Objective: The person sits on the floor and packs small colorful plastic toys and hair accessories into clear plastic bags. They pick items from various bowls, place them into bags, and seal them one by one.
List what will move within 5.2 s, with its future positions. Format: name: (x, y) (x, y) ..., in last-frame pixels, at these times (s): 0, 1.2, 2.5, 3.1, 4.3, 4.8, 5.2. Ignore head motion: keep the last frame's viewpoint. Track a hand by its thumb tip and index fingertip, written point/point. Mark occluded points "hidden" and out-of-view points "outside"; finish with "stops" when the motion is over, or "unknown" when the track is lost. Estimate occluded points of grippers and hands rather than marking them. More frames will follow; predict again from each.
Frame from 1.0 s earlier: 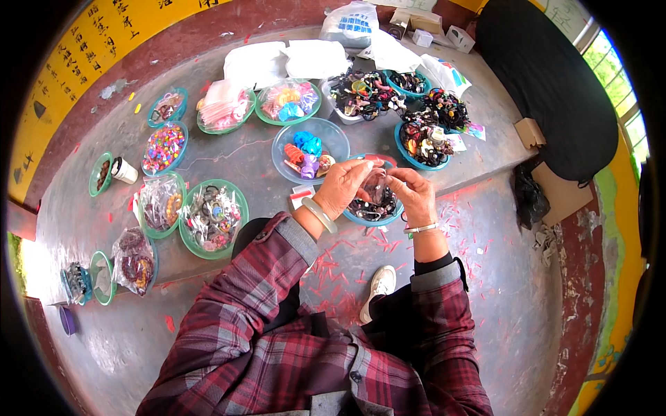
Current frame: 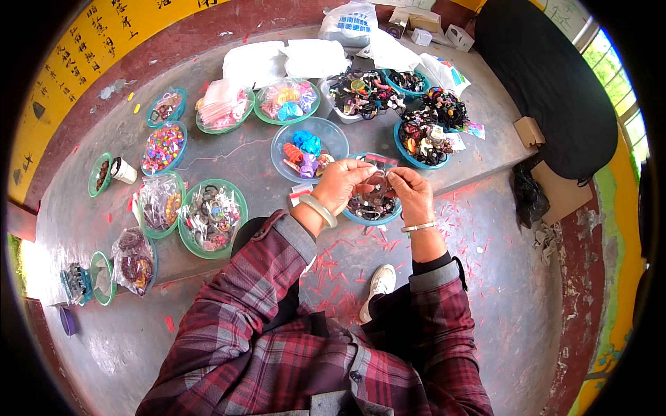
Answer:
small clear plastic bag with red strip: (376, 186) (377, 195) (380, 198) (380, 201) (376, 203) (373, 208) (374, 209)
left hand: (371, 167)/(378, 168) (371, 175)/(379, 173) (370, 184)/(379, 185) (370, 186)/(378, 187) (373, 193)/(380, 188) (375, 200)/(384, 192) (375, 204)/(383, 197)
right hand: (391, 174)/(388, 172) (393, 182)/(391, 180) (402, 190)/(396, 189) (404, 194)/(400, 188) (384, 196)/(385, 189) (382, 199)/(385, 195) (383, 199)/(385, 197)

